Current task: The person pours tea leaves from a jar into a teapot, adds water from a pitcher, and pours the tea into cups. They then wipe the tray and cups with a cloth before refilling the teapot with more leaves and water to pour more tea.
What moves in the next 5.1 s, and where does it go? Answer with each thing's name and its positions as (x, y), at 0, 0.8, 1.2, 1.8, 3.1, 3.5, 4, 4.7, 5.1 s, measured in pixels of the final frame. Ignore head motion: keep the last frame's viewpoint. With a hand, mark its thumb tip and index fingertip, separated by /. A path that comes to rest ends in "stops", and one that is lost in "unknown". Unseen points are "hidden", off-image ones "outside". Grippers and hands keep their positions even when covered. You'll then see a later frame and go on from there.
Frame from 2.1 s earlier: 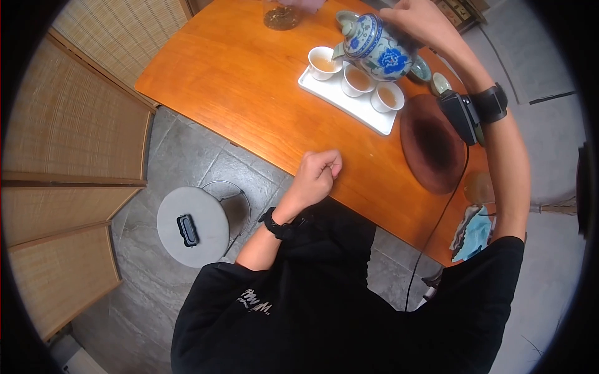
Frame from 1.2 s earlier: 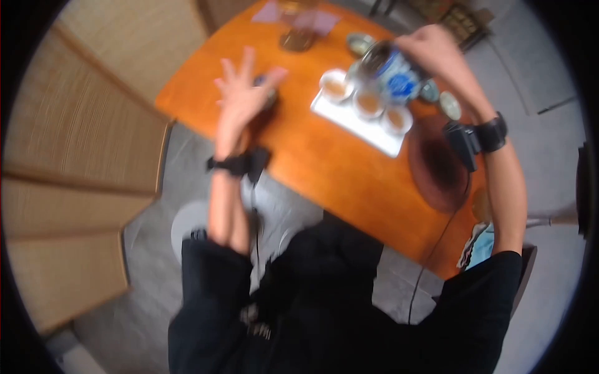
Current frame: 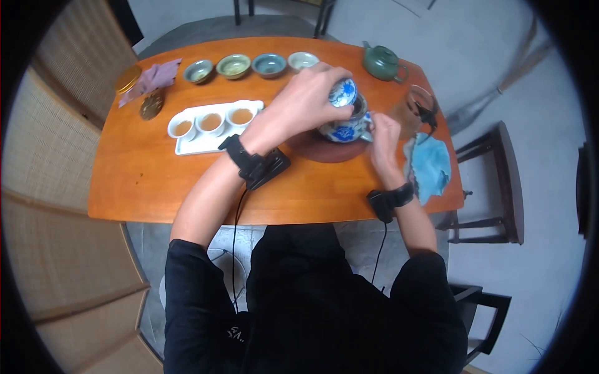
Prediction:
blue and white porcelain teapot: (343, 122) (328, 112) (326, 109) stops
blue and white teapot lid: (343, 93) (337, 99) (333, 93) (331, 99) stops
small white teacup: (183, 127) (183, 127) (183, 127) (183, 127) (190, 97) (336, 84) (387, 81) (401, 92) (401, 87)
left hand: (348, 107)/(346, 76) (342, 113)/(343, 88) (341, 104)/(338, 73) (141, 162)/(137, 157) (203, 106)/(181, 83) (344, 101)/(336, 70) (386, 91)/(386, 71) (393, 94)/(407, 81) (400, 90)/(411, 87)
right hand: (373, 111)/(370, 128) (354, 102)/(350, 119) (342, 96)/(347, 117) (345, 102)/(347, 116) (358, 118)/(350, 116) (367, 158)/(368, 159) (372, 168)/(374, 168) stops

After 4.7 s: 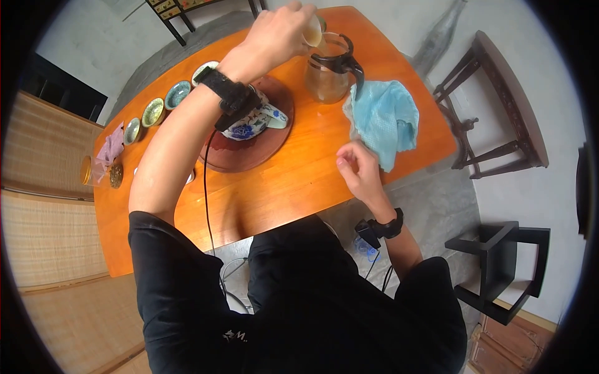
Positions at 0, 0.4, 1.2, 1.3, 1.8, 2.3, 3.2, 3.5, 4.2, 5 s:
small white teacup: (313, 33) (308, 28) (298, 17) (280, 10) (101, 193) (128, 194) hidden hidden hidden (129, 191)
small white teacup: (144, 180) (144, 180) (144, 180) (144, 180) (144, 180) (144, 180) (144, 178) (137, 175) (143, 104) (320, 26)
left hand: (305, 43)/(312, 13) (312, 30)/(328, 17) (314, 25)/(289, 17) (296, 23)/(285, 14) (113, 195)/(101, 180) (136, 199)/(124, 181) (147, 192)/(137, 168) (141, 188)/(133, 165) (150, 121)/(150, 82) (330, 43)/(323, 18)
right hand: (338, 160)/(343, 155) (338, 159)/(343, 155) (343, 159)/(345, 156) (344, 156)/(344, 156) (348, 153)/(345, 152) (346, 153)/(343, 154) (345, 154)/(343, 152) (346, 154)/(344, 152) (344, 156)/(343, 155) (345, 160)/(348, 156)

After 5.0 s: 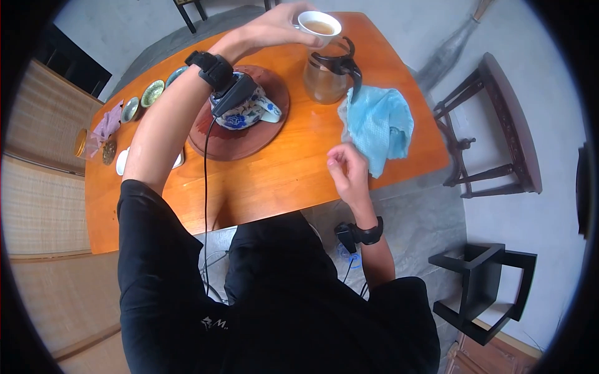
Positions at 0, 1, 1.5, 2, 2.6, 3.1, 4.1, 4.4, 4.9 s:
small white teacup: (318, 28) (313, 32) (319, 33) (318, 31) (126, 121) (126, 152) hidden hidden hidden
small white teacup: (158, 142) (158, 142) (158, 142) (158, 142) (158, 142) (158, 142) (159, 141) (155, 133) (169, 65)
left hand: (325, 45)/(323, 20) (308, 47)/(312, 17) (305, 41)/(322, 16) (316, 42)/(316, 14) (143, 131)/(128, 93) (130, 165)/(128, 137) (161, 160)/(157, 128) (159, 147)/(154, 120) (171, 78)/(164, 35)

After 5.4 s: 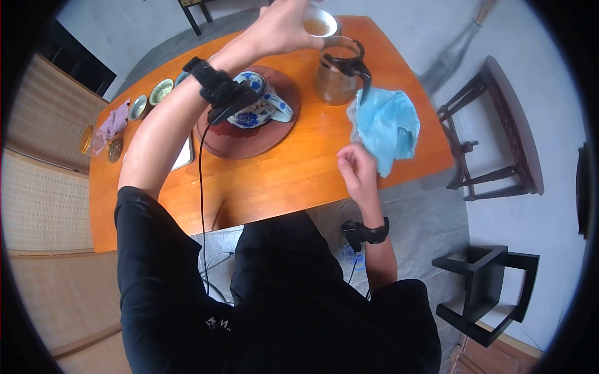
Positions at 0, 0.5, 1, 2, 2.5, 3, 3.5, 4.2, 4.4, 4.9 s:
small white teacup: (318, 26) (335, 36) (334, 37) (332, 26) (154, 95) (164, 133) (169, 135) (168, 134) hidden hidden
left hand: (327, 40)/(318, 2) (329, 46)/(338, 14) (329, 33)/(349, 13) (330, 42)/outside (161, 109)/(161, 70) (164, 147)/(166, 121) (168, 151)/(172, 124) (172, 146)/(172, 111) (212, 113)/(208, 76) (236, 116)/(266, 73)
right hand: (339, 160)/(342, 157) (341, 161)/(344, 158) (340, 161)/(343, 159) (341, 160)/(344, 158) (345, 159)/(343, 158) (340, 160)/(338, 157) (337, 159)/(337, 158) (338, 162)/(340, 159) (353, 163)/(357, 159) (379, 137)/(404, 110)

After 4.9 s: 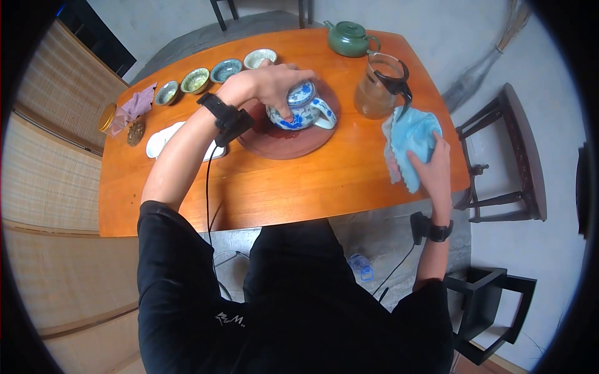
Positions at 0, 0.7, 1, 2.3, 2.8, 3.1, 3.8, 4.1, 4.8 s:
blue and white porcelain teapot: (294, 106) (293, 107) (289, 108) (260, 111) (271, 110) (266, 110) (256, 109) stops
blue and white teapot lid: (299, 93) (298, 94) (293, 93) (252, 94) (265, 93) (260, 95) (248, 95) stops
light blue cloth: (415, 140) (395, 170) (387, 158) (373, 154) (446, 161) (445, 150) (455, 160) stops
grey and pink rag: (391, 154) (391, 154) (391, 154) (391, 154) (391, 154) (391, 154) (372, 110) (341, 108) (294, 99)
left hand: (282, 116)/(316, 79) (281, 112)/(312, 80) (280, 114)/(307, 77) (245, 123)/(271, 80) (256, 121)/(282, 79) (251, 123)/(279, 79) (244, 124)/(271, 79) (252, 122)/(279, 79) (246, 122)/(275, 78)
right hand: (411, 154)/(435, 132) (397, 172)/(402, 157) (375, 154)/(382, 136) (379, 136)/(373, 127) (454, 150)/(454, 144) (431, 157)/(440, 140) (377, 90)/(374, 82) (341, 111)/(329, 91) (299, 94)/(292, 92)

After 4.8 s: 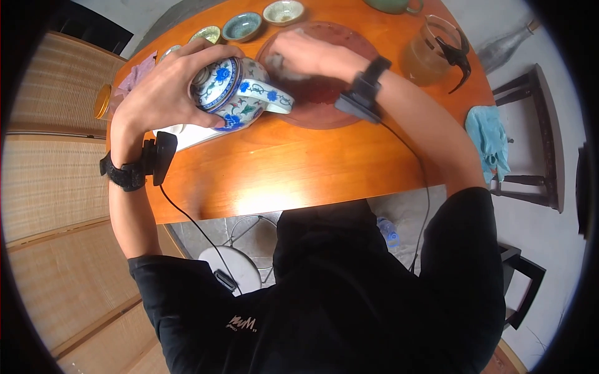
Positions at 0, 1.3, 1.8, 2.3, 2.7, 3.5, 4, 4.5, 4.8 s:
blue and white porcelain teapot: (231, 94) (249, 119) (261, 121) (259, 113) (262, 111) (264, 115) stops
blue and white teapot lid: (215, 82) (248, 106) (259, 110) (255, 105) (257, 104) (260, 108) stops
grey and pink rag: (281, 68) (299, 64) (299, 53) (320, 94) (269, 62) (324, 85) (282, 59) (325, 104) (328, 109)
left hand: (210, 120)/(237, 55) (231, 134)/(269, 81) (242, 139)/(276, 85) (237, 132)/(272, 79) (238, 130)/(271, 79) (242, 130)/(278, 87) (245, 131)/(281, 85) (248, 132)/(282, 86) (243, 130)/(280, 85)
right hand: (288, 60)/(279, 58) (294, 53)/(275, 45) (296, 42)/(289, 38) (326, 90)/(311, 88) (263, 53)/(250, 51) (325, 75)/(316, 67) (276, 53)/(270, 47) (346, 126)/(330, 124) (350, 121)/(326, 122)

